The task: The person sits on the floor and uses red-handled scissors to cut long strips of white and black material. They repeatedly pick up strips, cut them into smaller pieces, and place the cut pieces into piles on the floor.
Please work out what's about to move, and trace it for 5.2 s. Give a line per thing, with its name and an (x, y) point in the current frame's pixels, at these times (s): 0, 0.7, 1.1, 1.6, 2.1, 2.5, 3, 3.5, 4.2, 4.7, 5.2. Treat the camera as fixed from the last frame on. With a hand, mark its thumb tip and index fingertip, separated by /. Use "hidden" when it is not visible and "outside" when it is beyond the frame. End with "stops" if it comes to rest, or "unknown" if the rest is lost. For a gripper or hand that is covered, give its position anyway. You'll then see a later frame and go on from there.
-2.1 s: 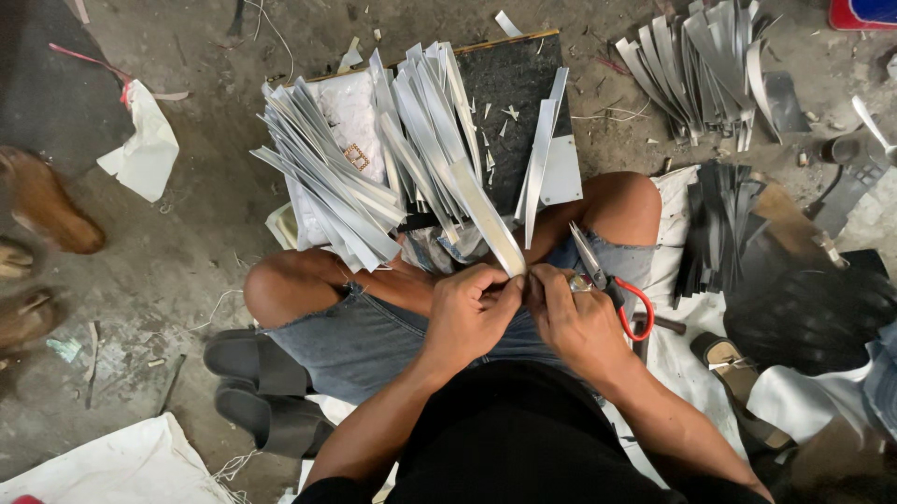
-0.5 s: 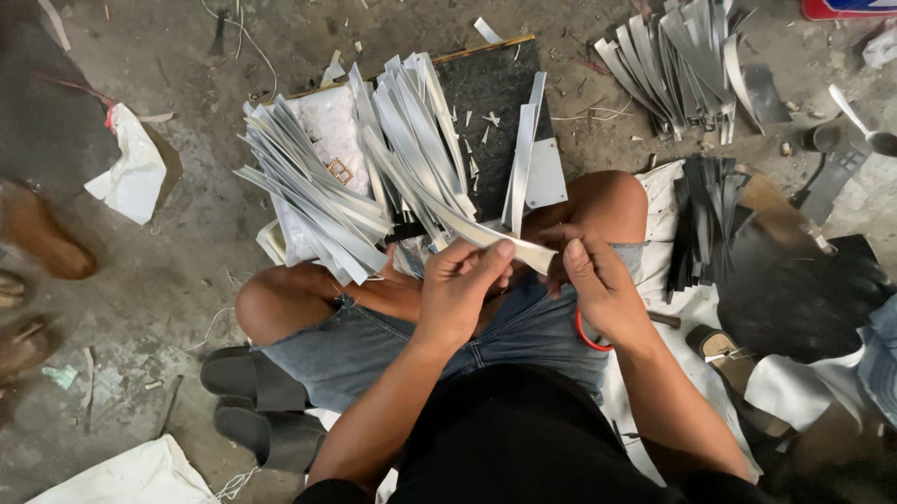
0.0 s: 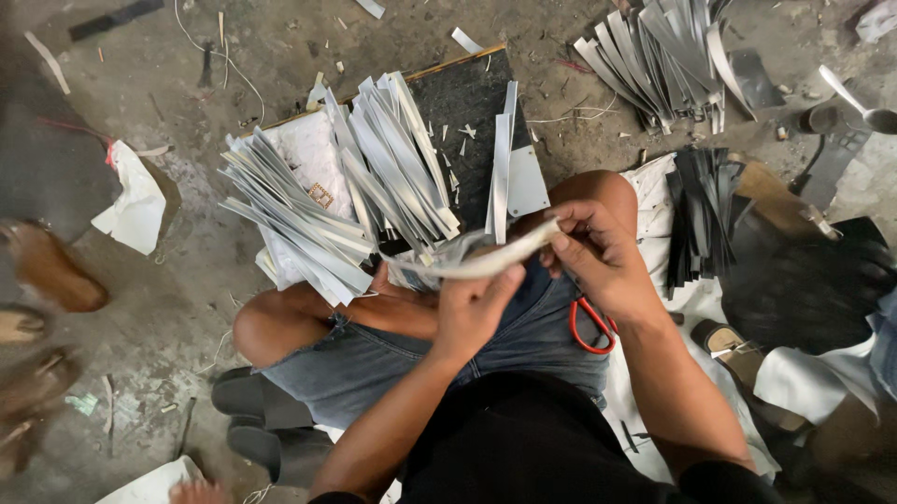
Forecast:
white strip with cream backing: (484, 262) (519, 240) (520, 241) (515, 238) (512, 242) (501, 238) (517, 249) (512, 236) (500, 241) (488, 243) (508, 246)
left hand: (516, 271)/(521, 252) (518, 258)/(515, 249) (513, 258)/(509, 242) (510, 259)/(505, 242) (504, 255)/(500, 240) (502, 253)/(495, 233) (505, 262)/(494, 255) (504, 257)/(494, 246) (496, 255)/(487, 245) (490, 255)/(477, 246) (498, 244)/(501, 232)
right hand: (559, 242)/(553, 222) (531, 246)/(545, 222) (526, 250)/(531, 236) (518, 251)/(533, 234) (518, 251)/(524, 230) (517, 258)/(517, 239) (530, 237)/(529, 217) (518, 247)/(527, 233) (515, 259)/(514, 241) (529, 255)/(529, 233) (534, 246)/(532, 228)

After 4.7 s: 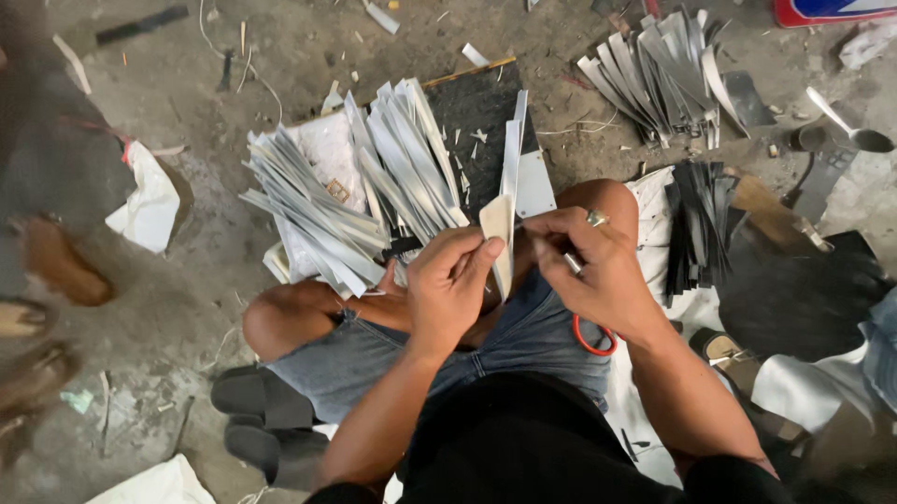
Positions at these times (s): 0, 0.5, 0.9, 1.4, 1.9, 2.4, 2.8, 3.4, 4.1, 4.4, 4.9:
white strip with cream backing: (498, 238) (517, 244) (539, 192) (539, 191) (530, 186) (539, 184) (538, 192) (535, 208) (519, 243) (511, 263) (504, 297)
left hand: (499, 249)/(487, 241) (507, 241)/(510, 231) (527, 196)/(533, 180) (516, 212)/(532, 182) (518, 210)/(530, 183) (524, 205)/(538, 175) (548, 180)/(556, 162) (534, 206)/(530, 197) (517, 234)/(514, 227) (505, 244)/(512, 229) (509, 277)/(519, 251)
right hand: (537, 249)/(536, 228) (541, 243)/(539, 226) (556, 171)/(560, 175) (538, 173)/(546, 180) (538, 162)/(550, 182) (546, 156)/(542, 172) (552, 144)/(547, 162) (552, 197)/(554, 193) (532, 225)/(538, 210) (549, 259)/(520, 250) (557, 286)/(519, 271)

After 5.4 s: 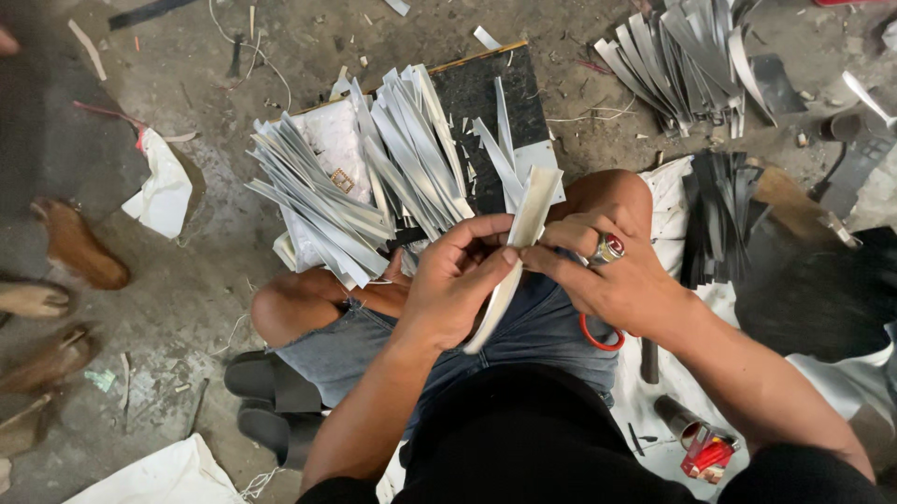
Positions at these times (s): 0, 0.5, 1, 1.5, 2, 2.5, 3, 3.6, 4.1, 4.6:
white strip with cream backing: (513, 260) (517, 282) (522, 272) (528, 273) (525, 269) (534, 278) (525, 233) (518, 218) (517, 232) (512, 218)
left hand: (513, 256)/(517, 227) (520, 269)/(522, 266) (517, 261)/(524, 258) (518, 257)/(525, 252) (514, 253)/(527, 251) (520, 254)/(527, 251) (519, 258)/(517, 238) (523, 253)/(517, 235) (515, 256)/(516, 245) (522, 232)/(517, 222)
right hand: (570, 271)/(531, 257) (573, 290)/(525, 258) (580, 289)/(535, 264) (584, 278)/(536, 255) (575, 279)/(538, 270) (586, 284)/(538, 263) (533, 237)/(542, 227) (538, 238)/(542, 222) (532, 254)/(529, 236) (547, 241)/(551, 227)

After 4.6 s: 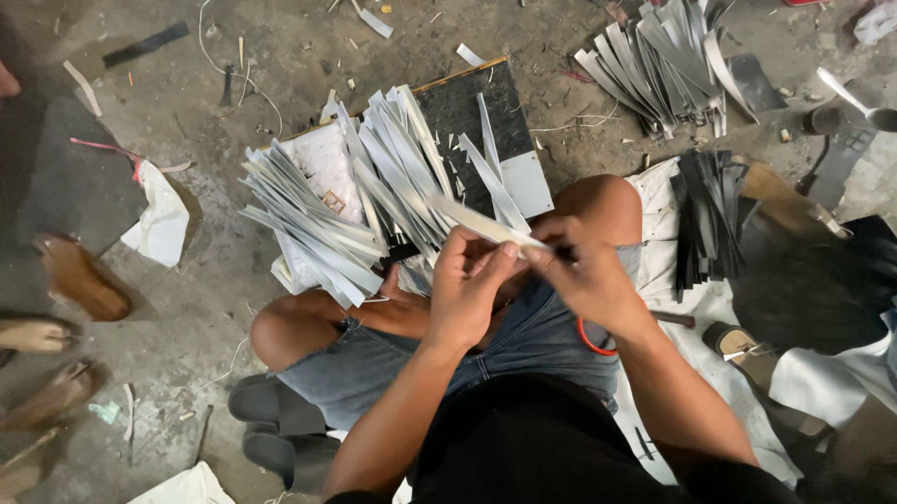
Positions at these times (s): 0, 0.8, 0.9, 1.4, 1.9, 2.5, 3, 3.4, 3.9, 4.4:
white strip with cream backing: (498, 232) (548, 176) (546, 177) (550, 173) (549, 173) (603, 134) (501, 175) (501, 177) (534, 227) (464, 295)
red-handled scissors: (589, 328) (589, 328) (589, 328) (589, 328) (589, 328) (589, 328) (601, 293) (607, 303) (589, 307) (568, 372)
left hand: (507, 246)/(502, 237) (518, 209)/(528, 187) (515, 211)/(529, 187) (528, 211)/(546, 174) (539, 207)/(556, 175) (552, 211)/(553, 179) (508, 238)/(505, 197) (508, 237)/(505, 192) (521, 302)/(529, 260) (483, 307)/(480, 267)
right hand: (533, 253)/(537, 239) (553, 160)/(549, 169) (550, 160)/(547, 168) (543, 164)/(537, 168) (540, 162)/(538, 169) (604, 118)/(607, 127) (606, 330)/(621, 297) (596, 321)/(622, 305) (574, 311)/(587, 286) (499, 313)/(496, 264)

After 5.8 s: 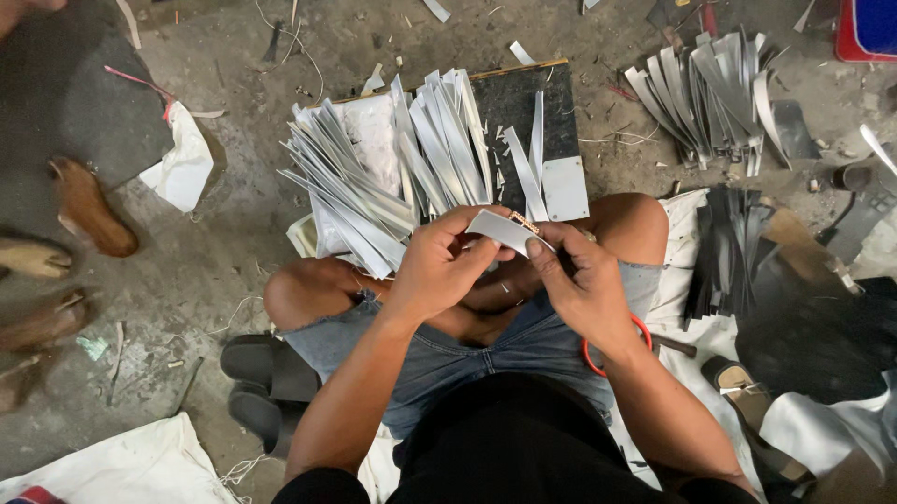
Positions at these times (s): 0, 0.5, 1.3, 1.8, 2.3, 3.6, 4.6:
white strip with cream backing: (505, 232) (487, 238) (482, 248) (535, 207) (548, 199) (538, 249) (587, 293)
red-handled scissors: (624, 336) (624, 336) (624, 336) (624, 336) (624, 336) (621, 289) (774, 239)
gold square buckle: (523, 221) (514, 236) hidden hidden (361, 148) stops
left hand: (492, 241)/(506, 215) (491, 233)/(501, 231) (471, 246)/(474, 238) (362, 133)/(366, 130) (501, 262)/(506, 228) (523, 239)/(538, 226) (507, 324)/(531, 303)
right hand: (533, 247)/(532, 234) (527, 257)/(526, 249) (551, 260)/(549, 256) (579, 247)/(570, 247) (565, 262)/(561, 246) (563, 326)/(568, 310) (661, 263)/(685, 254)

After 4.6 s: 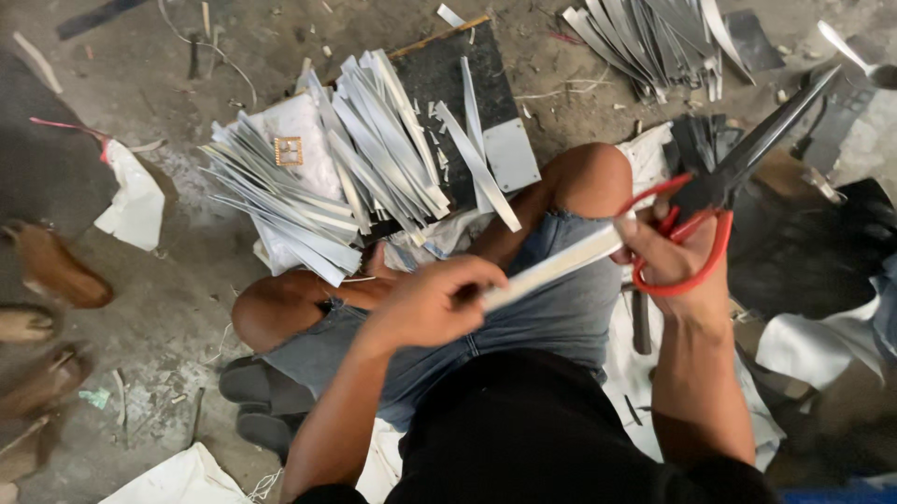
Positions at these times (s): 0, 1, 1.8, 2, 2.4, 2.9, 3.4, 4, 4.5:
white strip with cream backing: (554, 266) (477, 153) (491, 168) (490, 175) (492, 161) (497, 163) (511, 193) (520, 224) (560, 242)
red-handled scissors: (712, 193) (527, 287) (534, 290) (533, 290) (532, 285) (537, 285) (539, 280) (549, 301) (578, 320)
left hand: (477, 309)/(498, 285) (501, 227)/(483, 169) (510, 236)/(493, 175) (503, 235)/(491, 174) (506, 224)/(490, 161) (511, 230)/(498, 164) (515, 223)/(503, 163) (519, 208)/(507, 151) (558, 236)/(555, 185)
right hand: (626, 224)/(650, 211) (510, 298)/(520, 280) (518, 296)/(528, 296) (521, 300)/(526, 301) (509, 277)/(520, 265) (512, 277)/(524, 286) (507, 268)/(518, 265) (516, 286)/(527, 294) (546, 280)/(540, 275)

